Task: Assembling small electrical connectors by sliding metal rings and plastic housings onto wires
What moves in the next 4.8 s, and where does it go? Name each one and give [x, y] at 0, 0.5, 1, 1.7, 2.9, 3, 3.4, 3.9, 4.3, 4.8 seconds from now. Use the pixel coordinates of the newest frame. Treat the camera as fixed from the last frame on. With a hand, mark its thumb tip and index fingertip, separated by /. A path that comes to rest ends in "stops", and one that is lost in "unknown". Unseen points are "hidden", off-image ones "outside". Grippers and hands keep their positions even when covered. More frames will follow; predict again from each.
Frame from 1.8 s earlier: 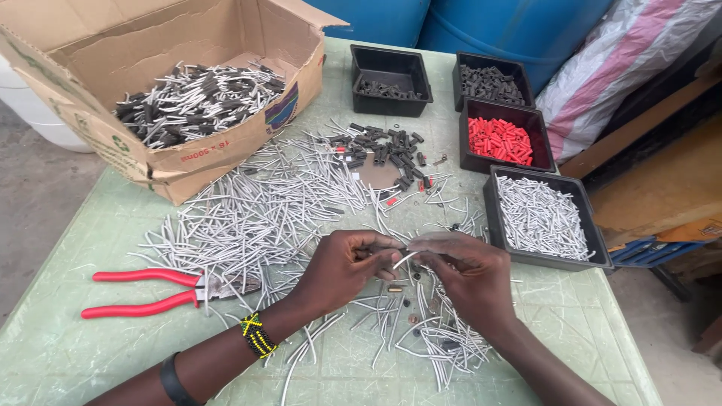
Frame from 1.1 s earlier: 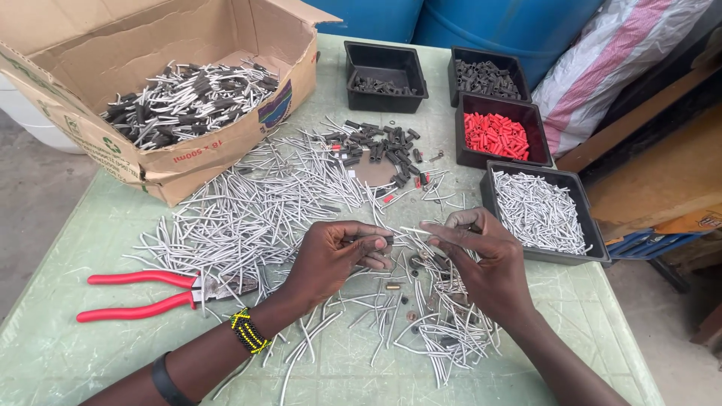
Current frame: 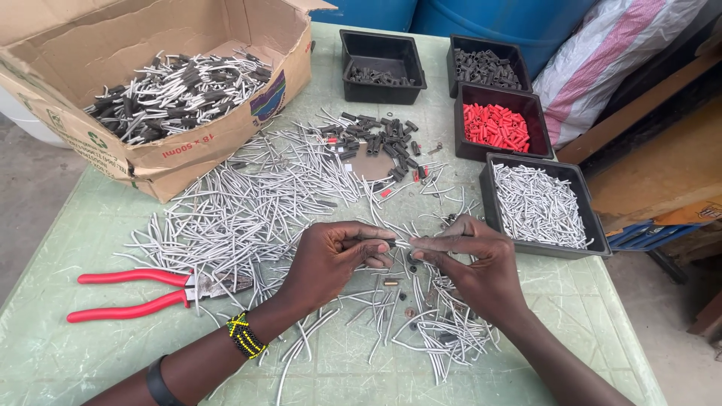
black plastic connector sleeve: [389, 242] [391, 247] [394, 258] [401, 245] [380, 227] [381, 226] [383, 230] [389, 240] [398, 247] [392, 244]
short white wire: [404, 245] [402, 248] [403, 260] hidden hidden hidden hidden hidden hidden hidden
short white wire: hidden hidden hidden hidden [414, 217] [411, 224] [412, 234] [407, 245] [414, 253] [406, 249]
left hand: [385, 246]/[392, 235] [388, 246]/[396, 239] [388, 248]/[396, 247] [381, 240]/[392, 238] [366, 226]/[376, 225] [366, 226]/[375, 226] [367, 229]/[377, 227] [372, 240]/[380, 241] [387, 252]/[396, 243] [377, 247]/[390, 241]
right hand: [419, 252]/[415, 240] [419, 256]/[412, 242] [405, 267]/[405, 246] [411, 254]/[408, 244] [436, 230]/[438, 226] [434, 233]/[436, 231] [435, 232]/[433, 232] [423, 247]/[420, 241] [421, 254]/[422, 265] [413, 257]/[414, 244]

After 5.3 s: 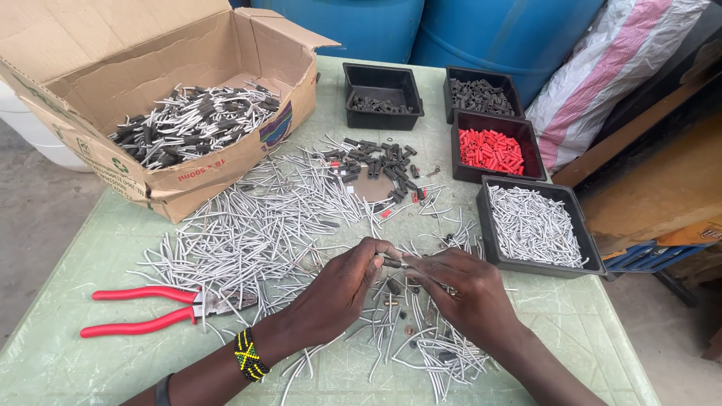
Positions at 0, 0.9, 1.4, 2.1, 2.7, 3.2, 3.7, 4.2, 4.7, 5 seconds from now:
black plastic connector sleeve: [391, 263] [199, 72] hidden hidden hidden hidden hidden hidden hidden hidden
short white wire: [404, 266] [221, 68] hidden hidden hidden hidden hidden hidden hidden hidden
black plastic connector sleeve: hidden hidden hidden hidden [359, 238] [351, 255] [364, 258] [371, 264] [377, 292] [380, 291]
pair of short white wires: hidden hidden hidden hidden hidden hidden [387, 261] [396, 267] [396, 290] [397, 288]
left hand: [380, 260]/[396, 258] [203, 73]/[185, 70] [314, 173]/[334, 164] [392, 202]/[396, 187] [362, 248]/[365, 231] [351, 261]/[357, 247] [361, 268]/[365, 257] [358, 272]/[371, 264] [363, 302]/[378, 289] [374, 308]/[380, 281]
right hand: [413, 278]/[404, 266] [430, 279]/[427, 266] [448, 319]/[442, 268] [449, 274]/[439, 257] [435, 261]/[436, 245] [422, 254]/[423, 238] [399, 269]/[398, 256] [400, 270]/[398, 261] [395, 303]/[392, 282] [401, 290]/[399, 274]

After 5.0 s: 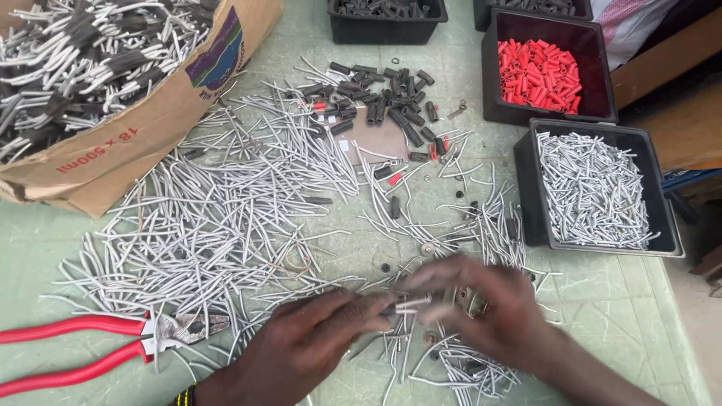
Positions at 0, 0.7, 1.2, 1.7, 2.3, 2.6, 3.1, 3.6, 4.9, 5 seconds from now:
black plastic connector sleeve: [388, 310] [379, 291] [366, 273] [364, 273] [371, 282] [374, 285] [375, 288] [374, 290] [358, 280] [359, 282]
pair of short white wires: [412, 306] [401, 286] [387, 268] [389, 266] [396, 276] [398, 279] [391, 285] [394, 288] [388, 276] [389, 277]
short white wire: hidden hidden [413, 261] [402, 285] [407, 285] [407, 289] [392, 291] [395, 294] [390, 280] [391, 281]
left hand: [381, 332]/[389, 301] [372, 314]/[382, 286] [346, 284]/[363, 263] [349, 281]/[368, 272] [353, 290]/[373, 282] [355, 294]/[376, 282] [367, 308]/[373, 282] [367, 297]/[380, 289] [365, 292]/[367, 277] [366, 293]/[367, 278]
right hand: [419, 313]/[415, 289] [432, 263]/[436, 243] [436, 269]/[436, 259] [428, 296]/[429, 286] [429, 291]/[434, 283] [429, 297]/[431, 287] [425, 308]/[408, 292] [426, 308]/[415, 296] [437, 265]/[429, 241] [436, 263]/[432, 252]

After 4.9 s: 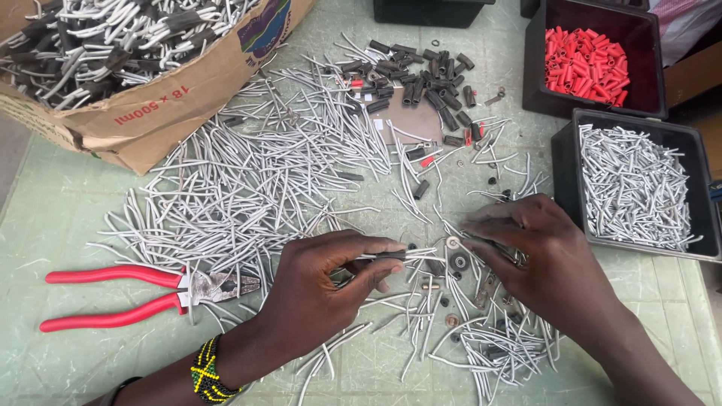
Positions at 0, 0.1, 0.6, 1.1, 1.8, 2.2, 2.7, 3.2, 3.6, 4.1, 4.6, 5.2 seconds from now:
black plastic connector sleeve: [391, 255] [392, 256] [392, 253] [397, 256] [407, 275] [405, 273] [404, 273] [405, 286] [396, 290] outside hidden hidden
pair of short white wires: [422, 253] [423, 254] [421, 251] [428, 252] [429, 274] [433, 271] [428, 273] [428, 287] [423, 293] outside hidden hidden
short white wire: hidden hidden hidden [444, 270] [416, 292] [438, 276] [430, 281] [430, 292] [425, 298] hidden hidden hidden
left hand: [398, 267]/[401, 252] [398, 268]/[401, 254] [395, 264]/[402, 251] [397, 264]/[406, 253] [407, 283]/[415, 264] [407, 284]/[414, 265] [403, 283]/[411, 265] [417, 300]/[417, 274] [407, 308]/[417, 285] outside [309, 119]/[343, 108] [364, 146]/[368, 137]
right hand: [468, 250]/[462, 225] [467, 247]/[463, 236] [497, 248]/[482, 228] [471, 273]/[469, 265] [451, 286]/[443, 280] [472, 275]/[468, 265] [461, 292]/[453, 281] [447, 291]/[443, 271] [448, 304]/[442, 285] [463, 278]/[442, 264] [436, 321]/[418, 261] [465, 261]/[447, 237]

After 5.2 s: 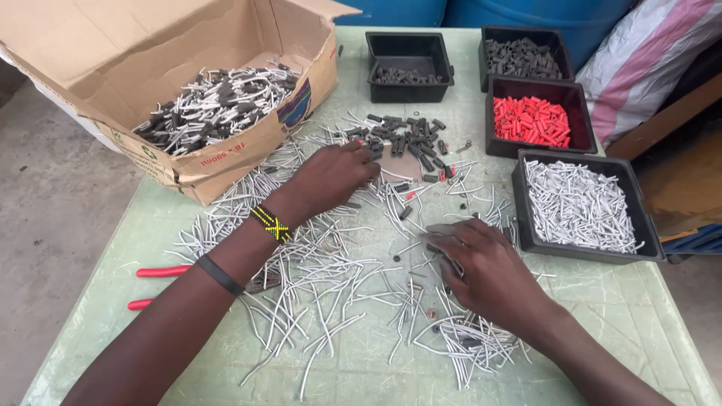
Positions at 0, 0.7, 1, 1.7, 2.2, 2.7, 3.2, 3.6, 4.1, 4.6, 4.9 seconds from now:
small bunch of white wires: hidden [442, 193] [472, 203] [462, 191] [484, 205] [507, 203] [449, 232] [448, 220] [449, 216] [398, 257] [392, 271]
left hand: [365, 183]/[367, 177] [446, 191]/[451, 182] [471, 211]/[469, 201] [450, 189]/[452, 145] [468, 229]/[463, 168] [466, 229]/[460, 183] [460, 242]/[449, 212] [418, 153]/[433, 153] [446, 167]/[437, 153] [373, 267]/[382, 257] [381, 281]/[378, 257]
right hand: [439, 260]/[424, 242] [459, 228]/[470, 176] [454, 229]/[434, 213] [481, 213]/[458, 197] [489, 209]/[483, 171] [523, 206]/[520, 165] [460, 235]/[432, 216] [455, 227]/[460, 254] [455, 226]/[450, 207] [414, 263]/[415, 253] [405, 275]/[400, 264]

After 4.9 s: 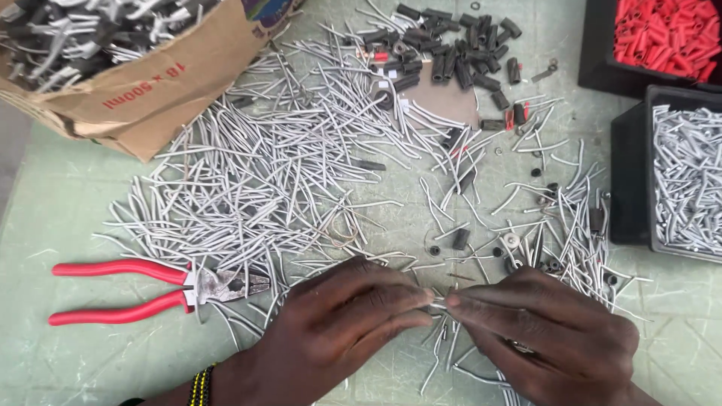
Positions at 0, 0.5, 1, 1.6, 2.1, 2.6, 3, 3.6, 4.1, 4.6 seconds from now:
small bunch of white wires: [439, 303] [446, 316] [451, 330] [468, 319] [466, 335] [439, 296] [446, 299] [458, 313] [448, 320] [454, 307]
black plastic connector sleeve: [425, 308] [426, 314] [421, 322] [425, 314] [433, 328] [413, 295] [418, 299] [430, 310] [437, 317] [423, 303]
left hand: [425, 327]/[424, 294] [435, 320]/[436, 304] [440, 336]/[435, 310] [433, 324]/[437, 298] [440, 340]/[439, 315] [403, 295]/[411, 282] [407, 295]/[415, 289] [430, 318]/[429, 303] [435, 327]/[435, 312] [427, 318]/[415, 292]
right hand: [458, 306]/[456, 299] [465, 341]/[458, 325] [510, 374]/[476, 350] [466, 342]/[459, 284] [459, 349]/[459, 324] [482, 327]/[491, 287] [481, 317]/[474, 320] [489, 329]/[489, 323] [449, 336]/[465, 318] [479, 320]/[462, 324]

